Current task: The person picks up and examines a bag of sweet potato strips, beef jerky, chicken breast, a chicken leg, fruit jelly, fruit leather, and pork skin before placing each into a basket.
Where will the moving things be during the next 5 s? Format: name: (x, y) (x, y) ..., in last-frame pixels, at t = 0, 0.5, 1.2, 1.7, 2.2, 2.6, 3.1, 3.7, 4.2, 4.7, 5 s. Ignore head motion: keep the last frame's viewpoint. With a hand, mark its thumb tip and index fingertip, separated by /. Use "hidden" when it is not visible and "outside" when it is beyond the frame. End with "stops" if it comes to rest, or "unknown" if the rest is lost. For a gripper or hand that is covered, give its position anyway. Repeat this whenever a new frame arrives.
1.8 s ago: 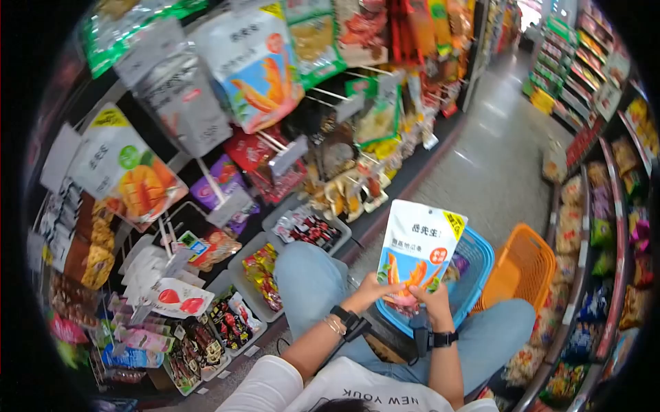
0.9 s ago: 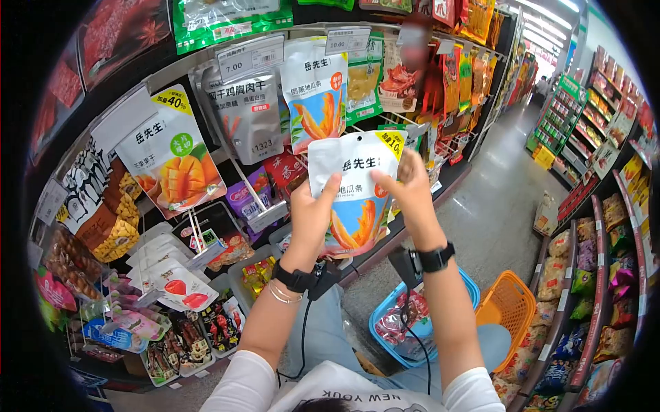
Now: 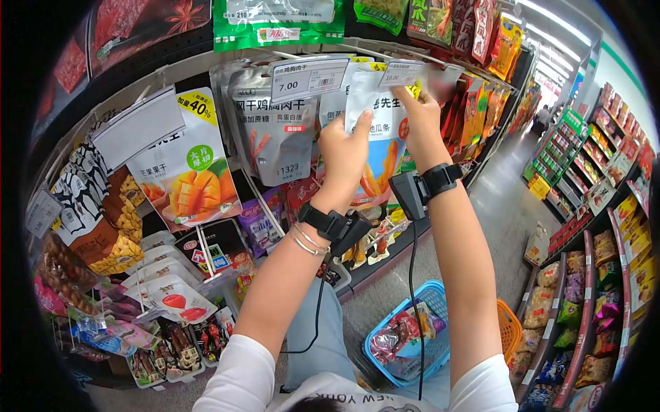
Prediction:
white and blue sweet potato strips bag: (377, 134) (370, 132) (355, 121) (349, 140) stops
red jerky packet: hidden hidden hidden hidden (405, 331) (403, 332) (403, 331) (418, 325) (413, 335) (414, 328) (397, 298)
left hand: (367, 114)/(365, 116) (361, 108)/(362, 111) (358, 134)/(341, 111) (416, 286)/(418, 280) (399, 335)/(398, 336) (396, 338)/(395, 339) (395, 336)/(394, 337) (407, 321)/(407, 323) (407, 332)/(408, 332) (410, 326)/(410, 323) (393, 298)/(391, 293)
right hand: (393, 87)/(404, 86) (386, 84)/(404, 83) (392, 130)/(403, 130) (432, 300)/(437, 298) (403, 344)/(408, 347) (402, 342)/(408, 346) (399, 339)/(398, 343) (426, 338)/(426, 342) (424, 338)/(425, 333) (425, 326)/(426, 320) (416, 287)/(419, 282)

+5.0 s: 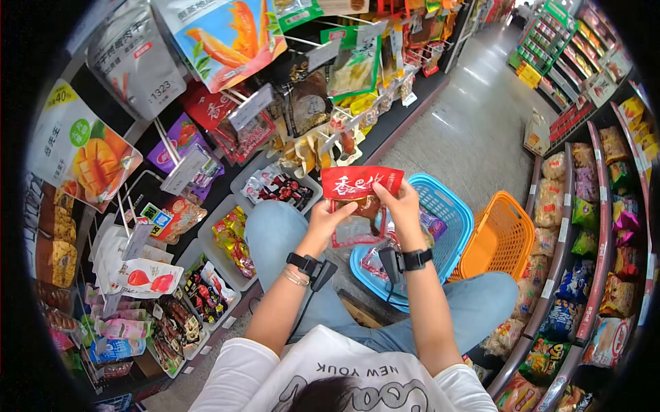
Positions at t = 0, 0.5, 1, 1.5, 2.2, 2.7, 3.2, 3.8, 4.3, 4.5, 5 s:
red jerky packet: (360, 204) (286, 178) (265, 144) (260, 135) (252, 126) stops
red jerky packet: hidden hidden hidden hidden hidden hidden (400, 239) (398, 240) (415, 231) (426, 229) (397, 227)
left hand: (353, 205)/(352, 199) (279, 178)/(278, 175) (256, 151)/(254, 147) (253, 142)/(250, 141) (239, 138)/(232, 137) (292, 175)/(278, 181) (393, 233)/(392, 233) (389, 239)/(384, 239) (397, 242)/(393, 239) (400, 242)/(393, 228) (388, 229)/(387, 223)
right hand: (376, 185)/(380, 177) (279, 145)/(296, 139) (259, 117)/(273, 109) (260, 105)/(268, 99) (259, 114)/(272, 99) (343, 174)/(346, 170) (413, 253)/(410, 254) (402, 245)/(403, 248) (428, 235)/(424, 236) (441, 232)/(436, 232) (404, 224)/(426, 214)

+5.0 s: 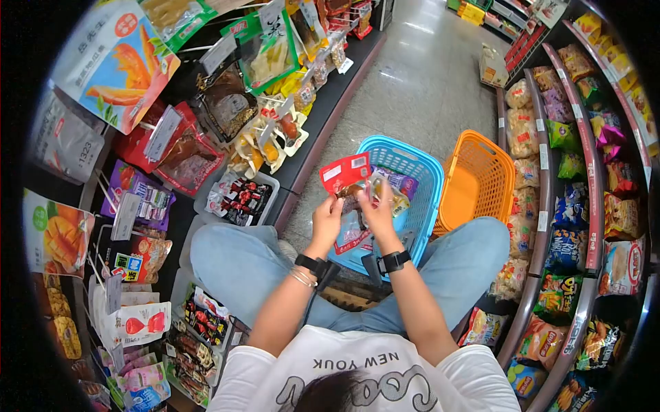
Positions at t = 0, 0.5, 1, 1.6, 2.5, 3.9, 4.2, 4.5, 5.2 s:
red jerky packet: (350, 200) (340, 201) (270, 183) (198, 170) (175, 156) (189, 148) stops
left hand: (344, 204)/(342, 198) (334, 198)/(318, 180) (261, 178)/(261, 170) (185, 176)/(190, 172) (164, 171)/(164, 166) (232, 189)/(225, 195) (322, 196)/(323, 194) (369, 218)/(367, 220) (354, 221)/(351, 228)
right hand: (358, 195)/(382, 177) (349, 195)/(348, 185) (279, 160)/(293, 144) (187, 145)/(210, 127) (169, 139)/(181, 100) (273, 166)/(280, 163) (354, 199)/(356, 200) (375, 228)/(374, 229) (371, 219)/(382, 225)

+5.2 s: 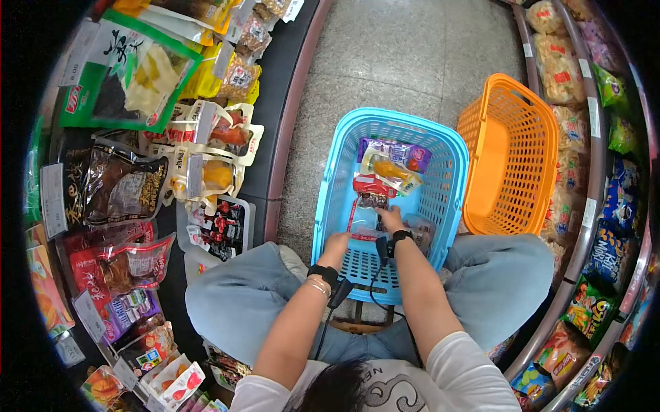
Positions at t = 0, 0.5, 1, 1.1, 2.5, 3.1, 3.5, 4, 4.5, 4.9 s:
red jerky packet: (369, 207) (363, 208) (358, 216) (358, 219) (335, 258) (321, 266) (348, 265) (257, 300) (162, 300) (128, 291)
left hand: (351, 233)/(350, 237) (348, 236)/(346, 237) (342, 237)/(344, 237) (343, 236)/(344, 235) (314, 269)/(300, 238) (310, 275)/(317, 260) (341, 289)/(334, 265) (226, 305)/(225, 289) (137, 317)/(138, 303) (112, 314)/(110, 299)
right hand: (376, 207)/(392, 206) (371, 208)/(383, 208) (363, 213)/(368, 216) (360, 216)/(365, 218) (349, 276)/(349, 261) (363, 272)/(363, 252) (337, 291)/(343, 257) (264, 310)/(255, 288) (128, 303)/(128, 285) (101, 302)/(93, 281)

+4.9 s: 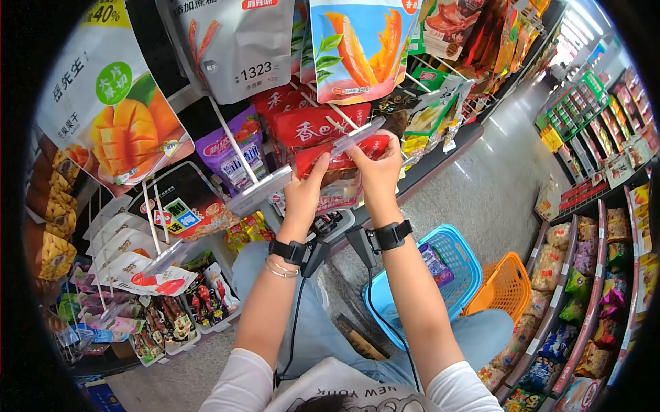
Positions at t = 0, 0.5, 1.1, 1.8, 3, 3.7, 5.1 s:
red jerky packet: (340, 171) (340, 156) (328, 151) stops
silver chicken breast pouch: hidden hidden hidden hidden (412, 304) (443, 273) (434, 263)
left hand: (325, 158)/(322, 151) (324, 145)/(323, 140) (312, 139)/(305, 134) (352, 204)/(316, 201) (404, 298)/(398, 297) (440, 274)/(439, 275) (437, 295)/(430, 264)
right hand: (348, 146)/(370, 137) (350, 132)/(368, 122) (346, 135)/(353, 120) (412, 229)/(416, 224) (426, 301)/(430, 299) (431, 287)/(437, 281) (422, 285)/(428, 275)

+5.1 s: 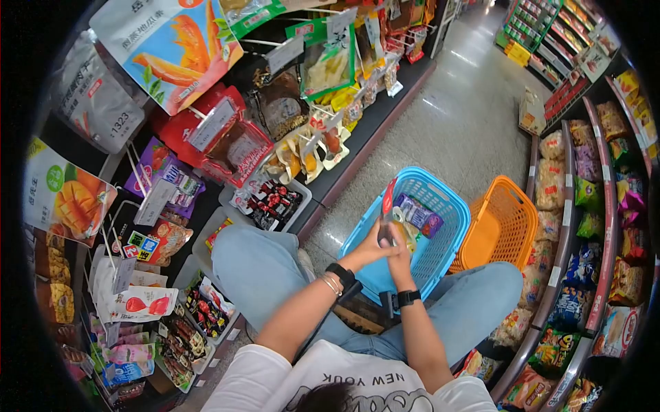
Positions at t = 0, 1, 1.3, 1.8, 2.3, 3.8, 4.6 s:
silver chicken breast pouch: (388, 213) (395, 236) (374, 218) (247, 148) (164, 98) (133, 80) (105, 127)
left hand: (400, 248)/(386, 216) (383, 250)/(385, 244) (358, 241)/(321, 208) (149, 196)/(145, 199) (41, 170)/(50, 162) (63, 146)/(52, 153) (369, 224)/(368, 220)
right hand: (382, 240)/(387, 228) (400, 246)/(396, 229) (382, 244)/(369, 226) (154, 170)/(172, 136) unknown

